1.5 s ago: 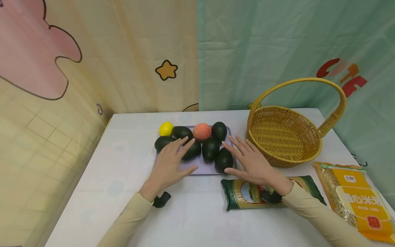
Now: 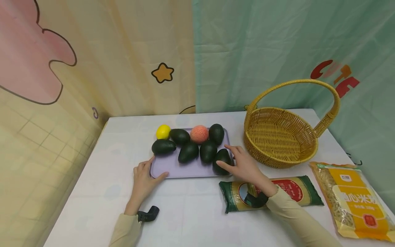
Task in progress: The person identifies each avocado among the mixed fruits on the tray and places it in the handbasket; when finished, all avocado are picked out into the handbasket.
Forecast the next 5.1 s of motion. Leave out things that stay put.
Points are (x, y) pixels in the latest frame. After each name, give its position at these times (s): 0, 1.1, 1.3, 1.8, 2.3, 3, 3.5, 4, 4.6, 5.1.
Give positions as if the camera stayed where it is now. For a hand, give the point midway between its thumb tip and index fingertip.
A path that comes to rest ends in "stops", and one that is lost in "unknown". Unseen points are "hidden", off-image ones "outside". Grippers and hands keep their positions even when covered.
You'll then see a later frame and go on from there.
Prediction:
dark green avocado: (223, 162) (222, 161) (223, 161) (225, 157) (228, 151) (242, 142) (258, 136) (274, 130) (282, 121) (281, 116)
right hand: (220, 155) (218, 157) (218, 157) (221, 154) (225, 149) (241, 139) (259, 132) (277, 126) (284, 117) (283, 111)

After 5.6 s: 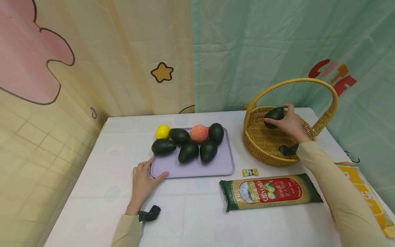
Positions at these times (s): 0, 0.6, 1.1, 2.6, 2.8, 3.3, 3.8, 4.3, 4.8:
right hand: (275, 112) (272, 116) (273, 115) (277, 116) (279, 113) (278, 109) (260, 119) (232, 131) (214, 136)

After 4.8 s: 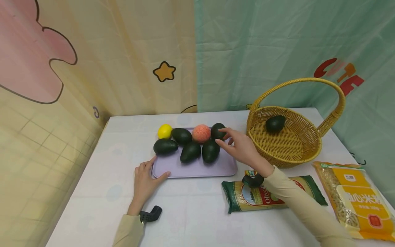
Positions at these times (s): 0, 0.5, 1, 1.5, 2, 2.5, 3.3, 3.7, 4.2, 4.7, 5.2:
dark green avocado: (210, 151) (210, 151) (210, 151) (210, 151) (211, 151) (211, 153) (213, 156) (214, 154) (214, 150) (221, 143) (235, 137)
right hand: (217, 137) (211, 142) (207, 143) (207, 146) (206, 146) (206, 149) (208, 151) (209, 149) (211, 145) (219, 138) (235, 133)

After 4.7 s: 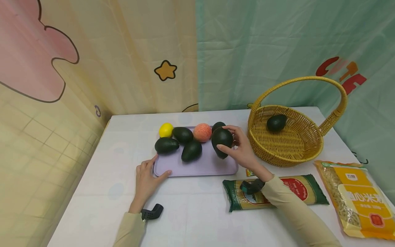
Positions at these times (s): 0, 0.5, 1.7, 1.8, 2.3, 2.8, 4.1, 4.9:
dark green avocado: (222, 142) (236, 136) (291, 123) (291, 124) (293, 128) (293, 129) stops
right hand: (220, 137) (236, 132) (296, 118) (295, 119) (294, 123) stops

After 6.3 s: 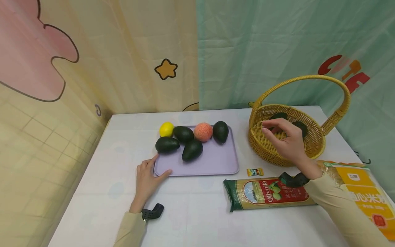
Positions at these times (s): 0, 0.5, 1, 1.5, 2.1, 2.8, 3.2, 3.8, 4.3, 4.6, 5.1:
dark green avocado: (221, 132) (221, 132) (221, 132) (221, 132) (221, 132) (222, 135) (222, 137) (222, 133) (225, 130) (227, 128) (235, 126)
right hand: (263, 126) (233, 129) (219, 124) (218, 125) (217, 127) (218, 132) (218, 134) (218, 130) (221, 126) (224, 124) (233, 122)

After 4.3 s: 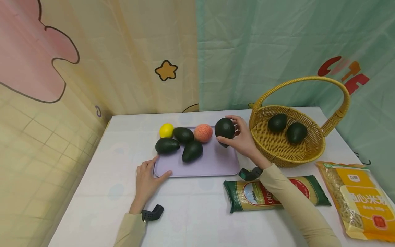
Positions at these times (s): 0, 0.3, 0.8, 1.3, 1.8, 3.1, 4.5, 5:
dark green avocado: (225, 131) (227, 129) (234, 127) (252, 124) (268, 122) (266, 119) (263, 125) (264, 125)
right hand: (221, 127) (224, 125) (233, 123) (251, 118) (267, 117) (264, 117) (260, 123) (260, 123)

